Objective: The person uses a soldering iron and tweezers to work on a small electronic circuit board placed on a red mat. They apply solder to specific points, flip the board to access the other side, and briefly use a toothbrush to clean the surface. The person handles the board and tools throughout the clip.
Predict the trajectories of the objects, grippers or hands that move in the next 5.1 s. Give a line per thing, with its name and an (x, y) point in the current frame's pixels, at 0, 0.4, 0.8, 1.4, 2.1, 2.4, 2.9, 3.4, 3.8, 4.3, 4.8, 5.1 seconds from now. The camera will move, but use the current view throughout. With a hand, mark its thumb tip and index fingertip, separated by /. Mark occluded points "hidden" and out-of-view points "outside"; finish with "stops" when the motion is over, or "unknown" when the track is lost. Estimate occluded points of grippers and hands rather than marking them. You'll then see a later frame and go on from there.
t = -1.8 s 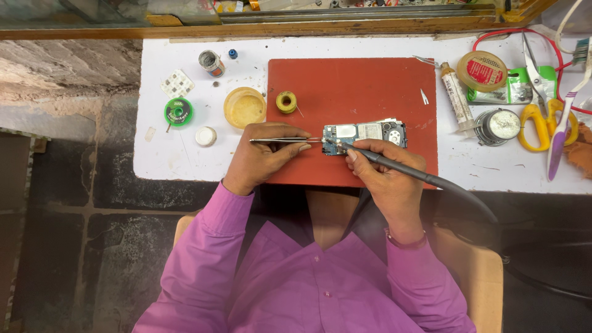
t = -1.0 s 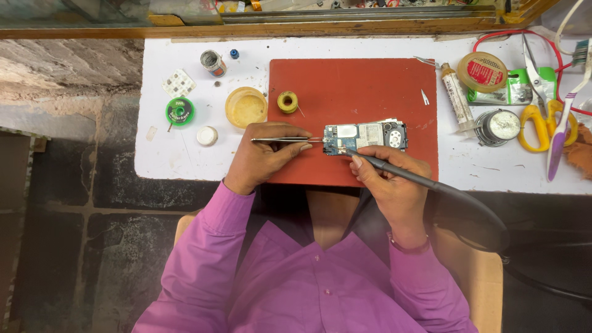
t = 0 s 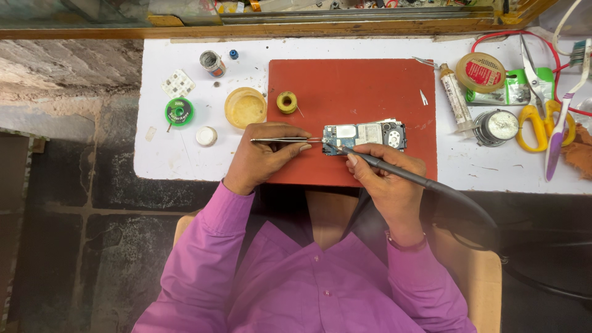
black soldering iron: (388, 167) (389, 167) (389, 166) (393, 166) (390, 167) (390, 166) (395, 164) (391, 164) (389, 163) (389, 164) (398, 166) (393, 121)
right hand: (354, 157)/(355, 146) (355, 156)/(356, 146) (355, 156)/(356, 146) (359, 155)/(360, 145) (355, 156)/(356, 146) (355, 157)/(356, 145) (360, 153)/(360, 142) (357, 153)/(358, 143) (356, 154)/(356, 142) (356, 155)/(357, 144) (366, 150)/(371, 141) (360, 115)/(363, 108)

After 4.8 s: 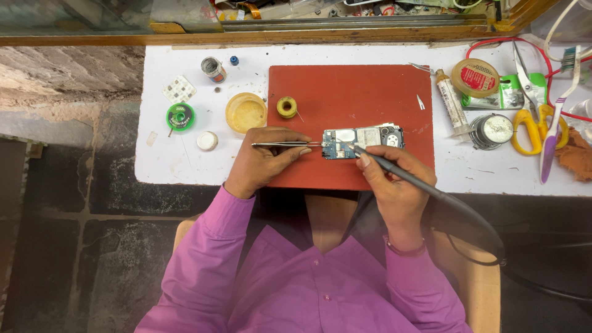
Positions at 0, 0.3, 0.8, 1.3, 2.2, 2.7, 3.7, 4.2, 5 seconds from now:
black soldering iron: (395, 169) (389, 126) (387, 150) (386, 175) (278, 97) (348, 99) (403, 183) (394, 178) (381, 177)
right hand: (364, 154)/(369, 145) (357, 121)/(360, 113) (361, 121)/(361, 113) (360, 162)/(364, 152) (249, 108)/(247, 101) (323, 102)/(317, 91) (375, 173)/(382, 160) (366, 170)/(371, 158) (351, 165)/(355, 154)

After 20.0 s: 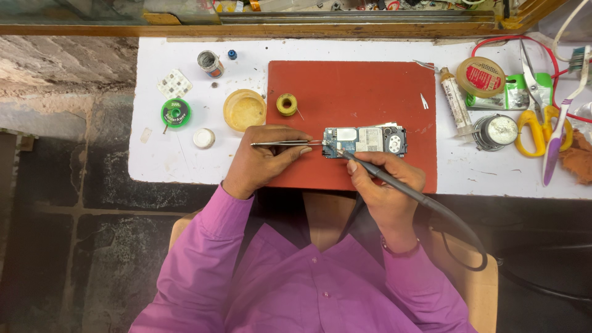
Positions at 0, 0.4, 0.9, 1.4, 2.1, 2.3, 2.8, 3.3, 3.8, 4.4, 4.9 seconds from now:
black soldering iron: (385, 177) (383, 175) (383, 175) (386, 177) (386, 176) (384, 176) (384, 176) (384, 175) (406, 176) (456, 216) (475, 247)
metal tweezers: (285, 143) (286, 143) (285, 143) (286, 143) (286, 143) (287, 143) (287, 143) (287, 143) (285, 144) (336, 144) (370, 142)
left hand: (307, 150)/(309, 139) (308, 150)/(310, 139) (307, 150)/(309, 139) (307, 149)/(309, 138) (307, 150)/(309, 139) (308, 150)/(310, 139) (308, 150)/(310, 139) (308, 150)/(310, 139) (306, 151)/(308, 139) (329, 153)/(336, 137) (372, 156)/(361, 134)
right hand: (352, 162)/(356, 152) (351, 161)/(355, 151) (351, 161)/(355, 152) (352, 163)/(358, 154) (353, 162)/(357, 153) (351, 161)/(357, 152) (352, 161)/(356, 152) (352, 161)/(355, 152) (378, 158)/(381, 152) (445, 198)/(452, 186) (462, 231)/(471, 220)

